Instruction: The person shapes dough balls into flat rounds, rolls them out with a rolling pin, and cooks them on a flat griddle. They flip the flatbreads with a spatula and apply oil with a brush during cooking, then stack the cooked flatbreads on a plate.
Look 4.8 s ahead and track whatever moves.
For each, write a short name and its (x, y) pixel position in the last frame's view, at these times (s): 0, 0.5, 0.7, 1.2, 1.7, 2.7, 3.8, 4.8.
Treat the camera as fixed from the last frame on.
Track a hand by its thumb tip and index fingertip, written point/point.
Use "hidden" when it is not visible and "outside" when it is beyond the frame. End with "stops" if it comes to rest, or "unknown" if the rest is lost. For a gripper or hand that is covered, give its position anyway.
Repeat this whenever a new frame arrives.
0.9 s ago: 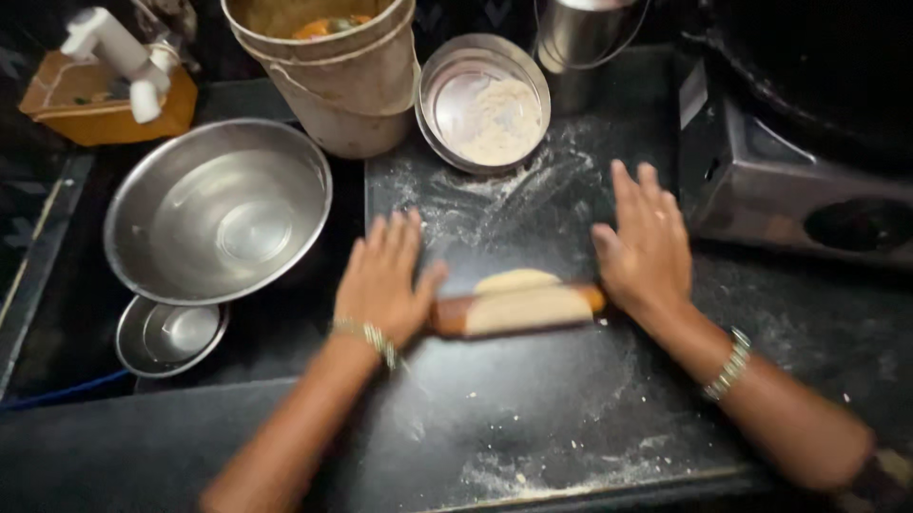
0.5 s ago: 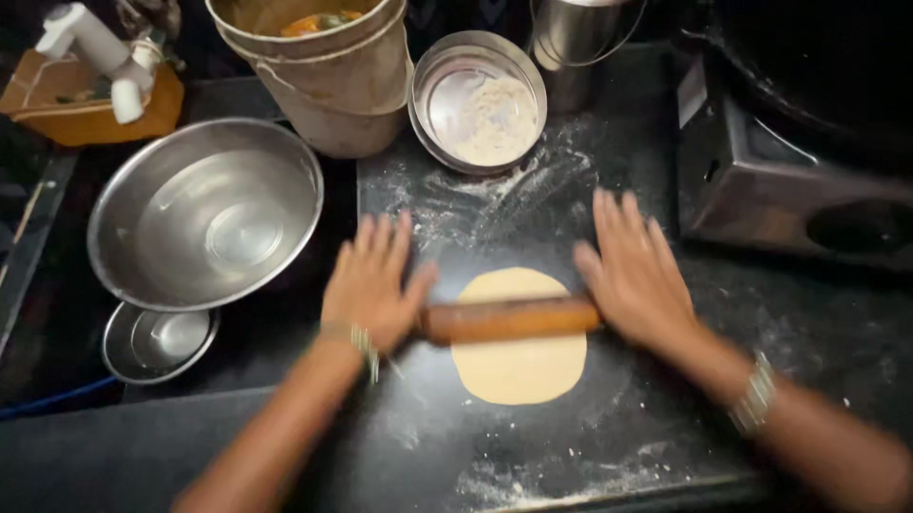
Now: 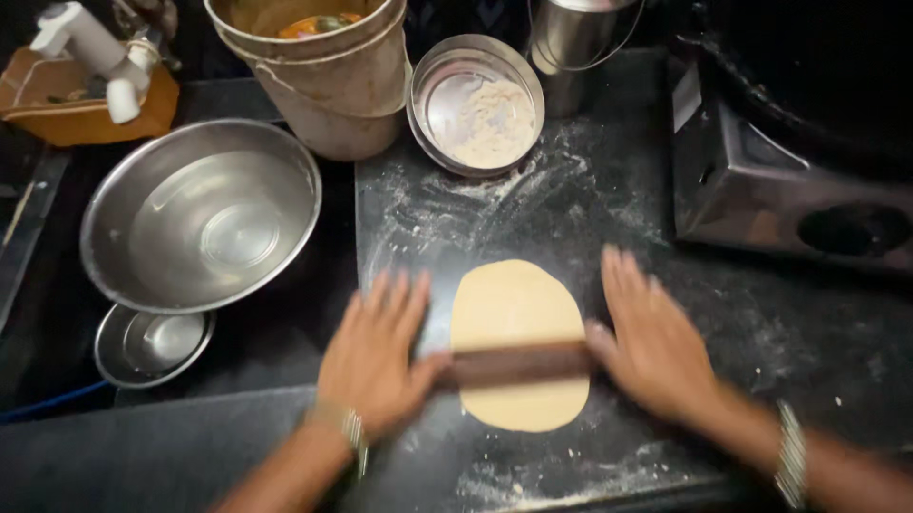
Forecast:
wooden rolling pin: (514, 365) (520, 374) (529, 391) (565, 487) (547, 454) (514, 281) (554, 378) (507, 313)
flat dough round: (519, 342) (517, 327) (516, 325) (513, 361) (538, 354) (530, 350) stops
left hand: (449, 343)/(416, 264) (468, 397)/(440, 304) (457, 442)/(447, 391) outside/(460, 465) (449, 492)/(444, 434) (447, 245)/(427, 182) (494, 383)/(434, 294) (422, 289)/(391, 225)
right hand: (590, 323)/(617, 249) (602, 328)/(634, 254) (551, 300)/(544, 234) (510, 314)/(484, 307) (662, 299)/(648, 273) (600, 218)/(634, 159) (652, 372)/(692, 286) (578, 260)/(608, 183)

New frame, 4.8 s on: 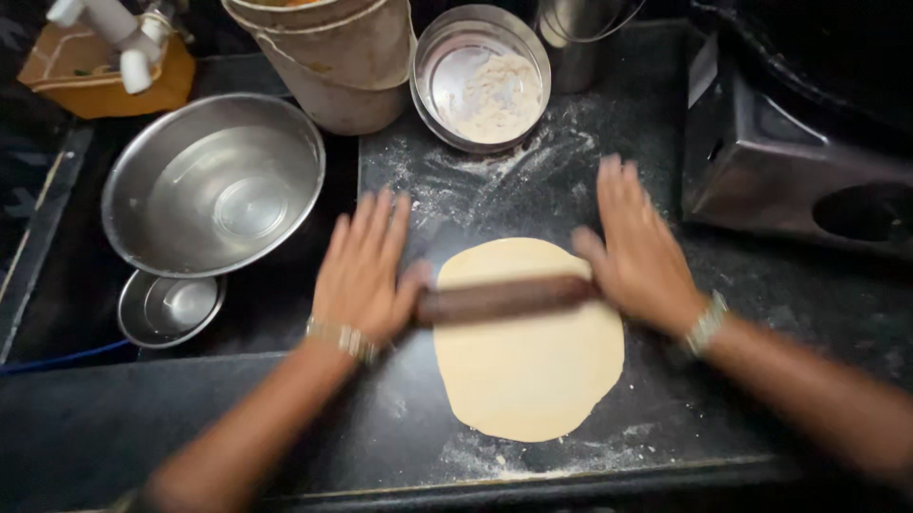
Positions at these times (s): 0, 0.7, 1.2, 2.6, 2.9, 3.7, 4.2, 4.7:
wooden rolling pin: (505, 299) (512, 389) (351, 358) (364, 295) (357, 303) (549, 291) (524, 266) (482, 375)
flat dough round: (528, 339) (537, 335) (536, 337) (591, 258) (531, 329) (537, 334) (523, 335) (515, 339)
left hand: (420, 273)/(390, 207) (437, 421)/(422, 386) (328, 455)/(287, 414) (363, 397)/(344, 380) (349, 405)/(334, 381) (499, 255)/(502, 182) (461, 230)/(446, 160) (394, 385)/(387, 306)
right hand: (579, 248)/(613, 168) (571, 268)/(554, 220) (548, 262)/(525, 244) (539, 305)/(528, 289) (632, 378)/(579, 364) (697, 295)/(698, 241) (641, 245)/(677, 193) (577, 400)/(602, 323)

